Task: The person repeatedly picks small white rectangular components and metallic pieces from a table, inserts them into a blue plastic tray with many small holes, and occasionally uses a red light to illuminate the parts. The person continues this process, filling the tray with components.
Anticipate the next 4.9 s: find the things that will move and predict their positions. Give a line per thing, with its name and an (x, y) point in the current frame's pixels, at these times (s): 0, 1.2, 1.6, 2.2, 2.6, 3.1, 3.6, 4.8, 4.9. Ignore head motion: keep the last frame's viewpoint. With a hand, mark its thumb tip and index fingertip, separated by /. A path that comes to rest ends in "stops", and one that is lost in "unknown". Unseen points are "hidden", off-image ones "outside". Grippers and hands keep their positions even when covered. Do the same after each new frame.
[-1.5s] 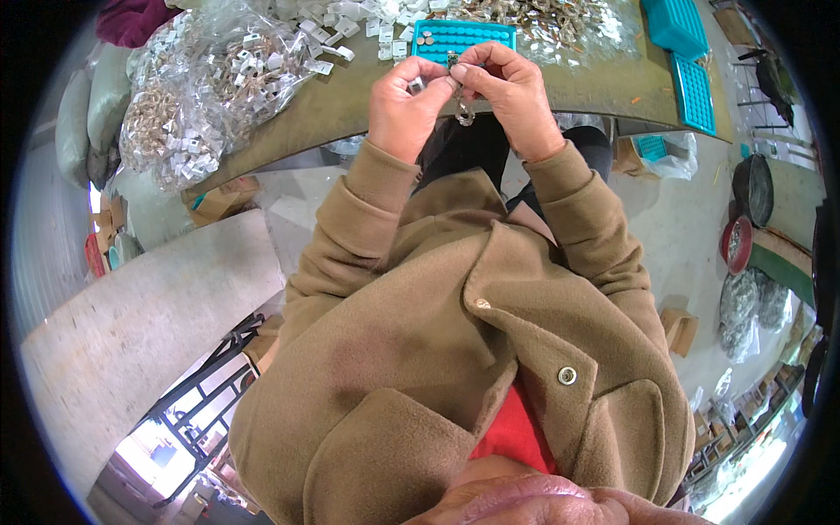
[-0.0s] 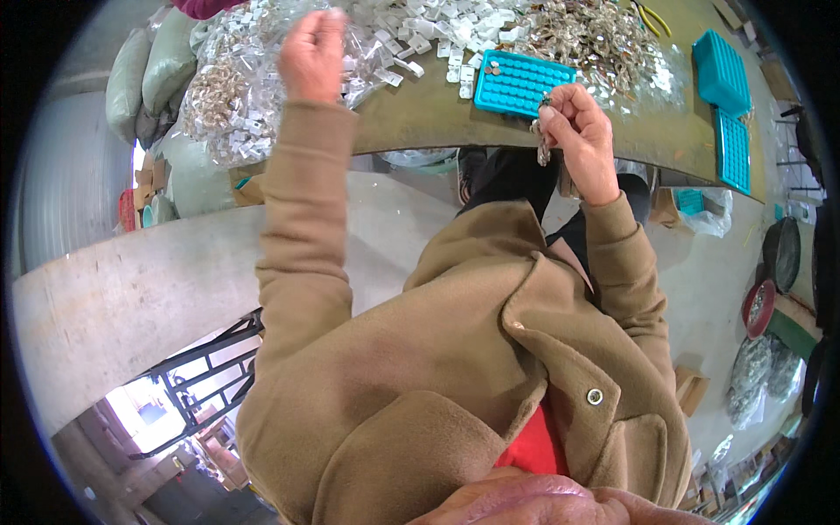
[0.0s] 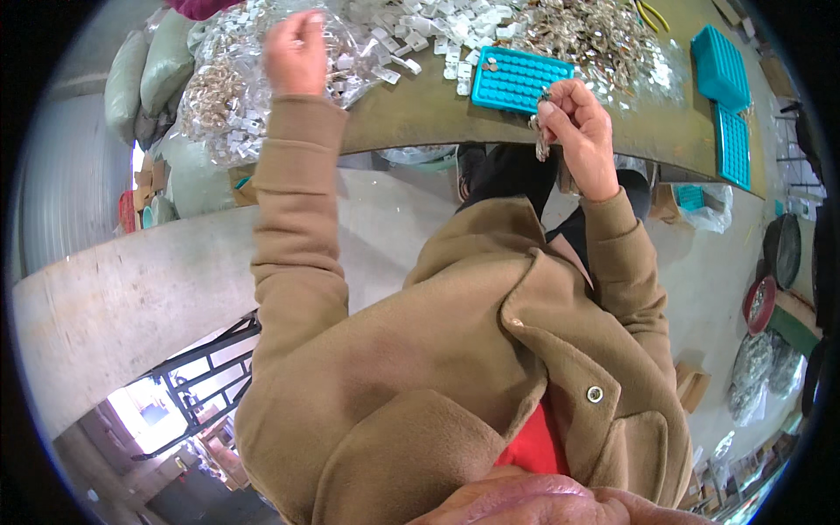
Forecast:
coiled copper LED wire: (541, 144) (501, 154) (495, 161) (515, 165) (509, 160) (495, 143) (495, 128) hidden hidden
left hand: (324, 6)/(322, 10) (467, 97)/(479, 84) (483, 104)/(483, 83) (489, 105)/(493, 99) (465, 102)/(476, 99) (457, 103)/(472, 103) (469, 109)/(476, 103) (469, 101)/(477, 90) (467, 103)/(475, 93)
right hand: (543, 106)/(550, 106) (500, 103)/(496, 106) (504, 110)/(501, 111) (503, 121)/(500, 114) (505, 125)/(507, 115) (505, 125)/(504, 115) (495, 65)/(495, 58) (476, 97)/(478, 86) (478, 99)/(479, 91)

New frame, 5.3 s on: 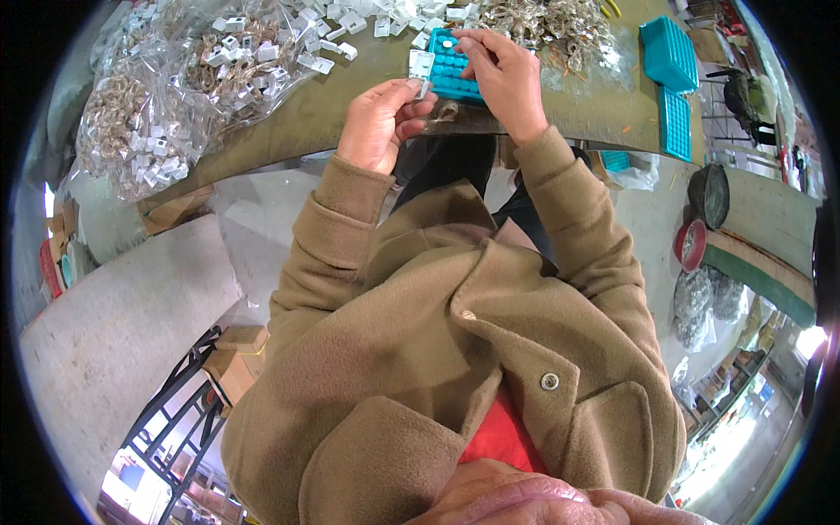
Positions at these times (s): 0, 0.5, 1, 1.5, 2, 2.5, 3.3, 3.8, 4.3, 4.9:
coiled copper LED wire: (446, 112) (445, 113) hidden hidden hidden (496, 158) (497, 170) (473, 182) (484, 181) (492, 192)
white hinged battery case: (420, 72) (419, 73) (450, 81) (471, 95) (492, 97) (494, 118) (495, 136) (478, 132) (492, 134) (507, 151)
blue plastic battery tray: (466, 67) (466, 67) (466, 67) (466, 67) (466, 67) (466, 67) (466, 67) (479, 69) (511, 30) (679, 97)
silver button battery: (448, 45) (450, 47) (452, 93) hidden hidden hidden hidden hidden hidden hidden
left hand: (410, 83)/(421, 82) (414, 84)/(425, 83) (444, 101)/(449, 92) (463, 117)/(459, 95) (479, 114)/(490, 109) (469, 110)/(480, 113) (491, 136)/(503, 137) (473, 128)/(490, 136) (479, 124)/(503, 135) (501, 141)/(516, 152)
right hand: (463, 50)/(454, 45) (456, 50)/(455, 39) (464, 91)/(463, 85) (475, 108)/(484, 87) (496, 97)/(483, 109) (507, 116)/(484, 105) (530, 122)/(534, 102) (512, 100)/(515, 95) (548, 72)/(549, 70) (670, 132)/(672, 135)

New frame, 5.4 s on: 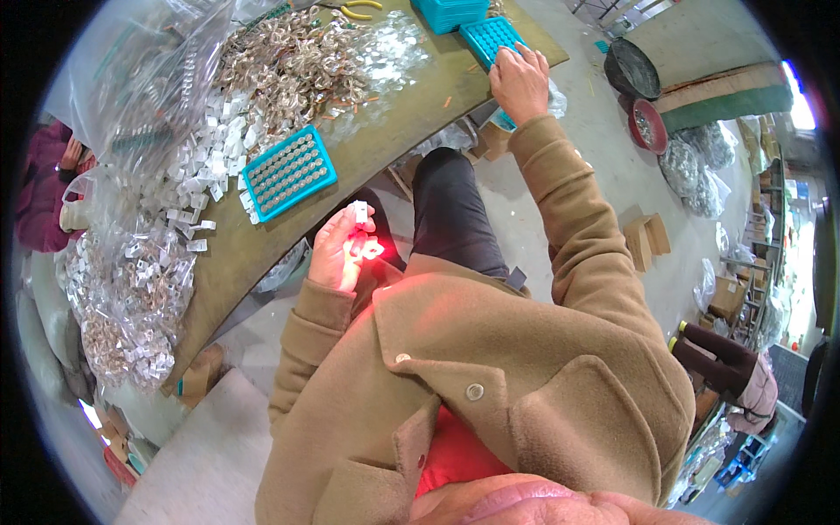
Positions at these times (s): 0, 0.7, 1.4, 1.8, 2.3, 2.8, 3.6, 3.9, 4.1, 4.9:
coiled copper LED wire: (369, 248) (372, 246) (365, 241) (368, 239) (357, 247) (357, 244) (361, 237) (361, 237) (360, 231) (358, 239)
white hinged battery case: (358, 211) (355, 208) (348, 205) (350, 200) (337, 207) (334, 205) (342, 197) (342, 198) (337, 193) (335, 202)
left hand: (345, 209)/(367, 209) (341, 206)/(361, 204) (334, 205)/(357, 201) (333, 199)/(360, 196) (319, 208)/(342, 204) (318, 207)/(338, 207) (327, 199)/(344, 199) (327, 199)/(344, 200) (321, 194)/(341, 193) (320, 200)/(340, 200)
right hand: (493, 66)/(501, 60) (399, 97)/(398, 92) (399, 153)/(395, 135) (394, 156)/(392, 150) (349, 197)/(347, 193) (357, 160)/(364, 152) (365, 140)/(360, 131) (369, 130)/(368, 129) (357, 148)/(356, 146) (344, 195)/(339, 190)

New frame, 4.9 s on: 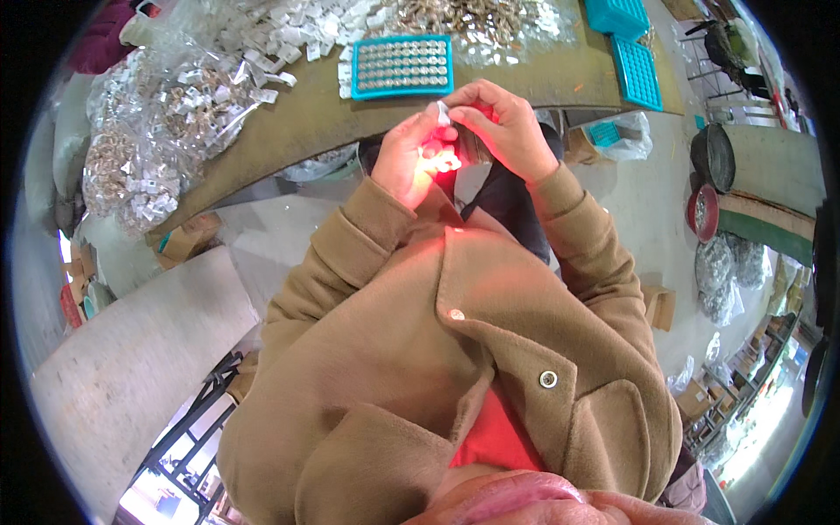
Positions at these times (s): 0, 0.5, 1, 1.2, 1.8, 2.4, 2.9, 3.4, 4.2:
coiled copper LED wire: (445, 161) (435, 158) (400, 137) (386, 127) (372, 130) (356, 129) (365, 129) (358, 134) (379, 97)
white hinged battery case: (442, 114) (432, 112) (386, 91) (371, 78) (359, 82) (341, 84) (352, 86) (329, 94) (347, 76)
left hand: (427, 106)/(445, 117) (419, 107)/(439, 113) (383, 90)/(394, 99) (355, 78)/(375, 79) (356, 80)/(367, 92) (328, 80)/(337, 89) (336, 77)/(346, 94) (336, 85)/(350, 82) (370, 57)/(374, 36)
right hand: (458, 112)/(453, 105) (451, 110)/(446, 105) (401, 84)/(398, 80) (383, 72)/(384, 67) (375, 84)/(371, 77) (353, 76)/(354, 74) (358, 78)/(360, 73) (385, 28)/(370, 21) (392, 47)/(387, 33)

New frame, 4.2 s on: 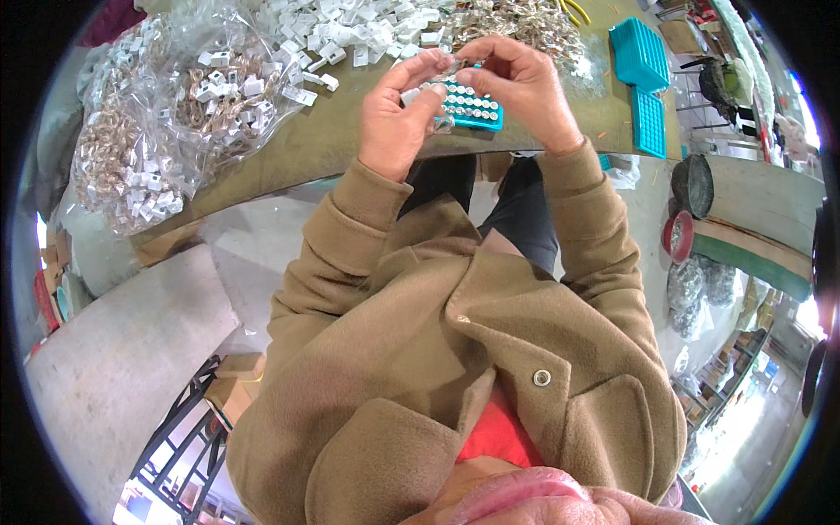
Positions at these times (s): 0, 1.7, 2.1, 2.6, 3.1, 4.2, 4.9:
coiled copper LED wire: (462, 66) (451, 167) (443, 172) (440, 172) (441, 173) (433, 195) (457, 190)
white hinged battery case: hidden (364, 87) (414, 93) (430, 102) (443, 104) (413, 121) (450, 141)
left hand: (441, 82)/(444, 59) (370, 90)/(364, 84) (411, 106)/(409, 92) (421, 125)/(421, 103) (434, 128)/(430, 104) (398, 122)/(414, 118) (450, 153)/(455, 148)
right hand: (464, 77)/(460, 61) (442, 125)/(446, 125) (438, 120)/(442, 120) (446, 124)/(444, 125) (450, 127)/(445, 127) (453, 139)/(456, 131) (497, 113)/(498, 108)

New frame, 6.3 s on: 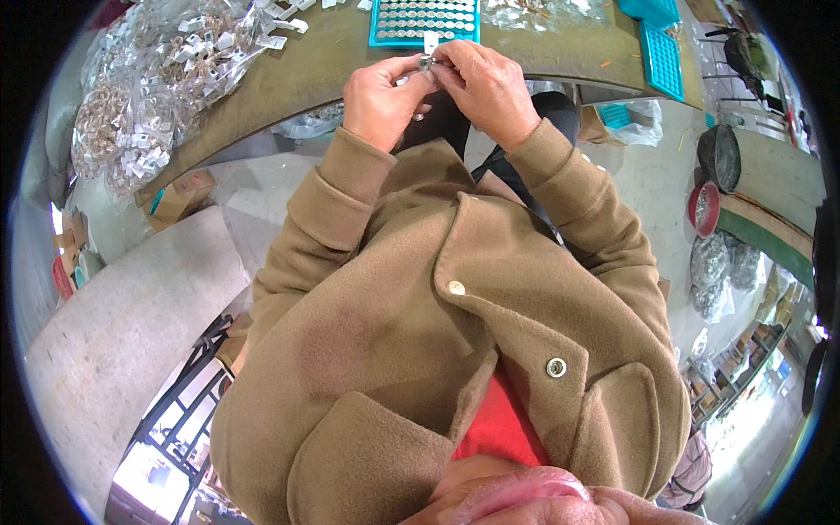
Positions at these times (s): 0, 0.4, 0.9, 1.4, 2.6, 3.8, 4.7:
coiled copper LED wire: (421, 112) (416, 127) (421, 119) (412, 125) (434, 133) (446, 146) (464, 137)
white hinged battery case: (429, 51) (431, 53) (415, 57) (415, 50) (446, 52) (462, 85) (468, 78)
left hand: (431, 75)/(430, 61) (427, 75)/(432, 64) (408, 66)/(419, 67) (414, 63)/(425, 60) (427, 66)/(442, 62) (449, 79)/(465, 88) (452, 67)/(473, 79)
right hand: (437, 67)/(446, 58) (442, 68)/(445, 60) (461, 38)/(456, 28) (459, 31)/(453, 23) (445, 48)/(438, 57) (484, 85)/(485, 58) (498, 68)/(493, 67)

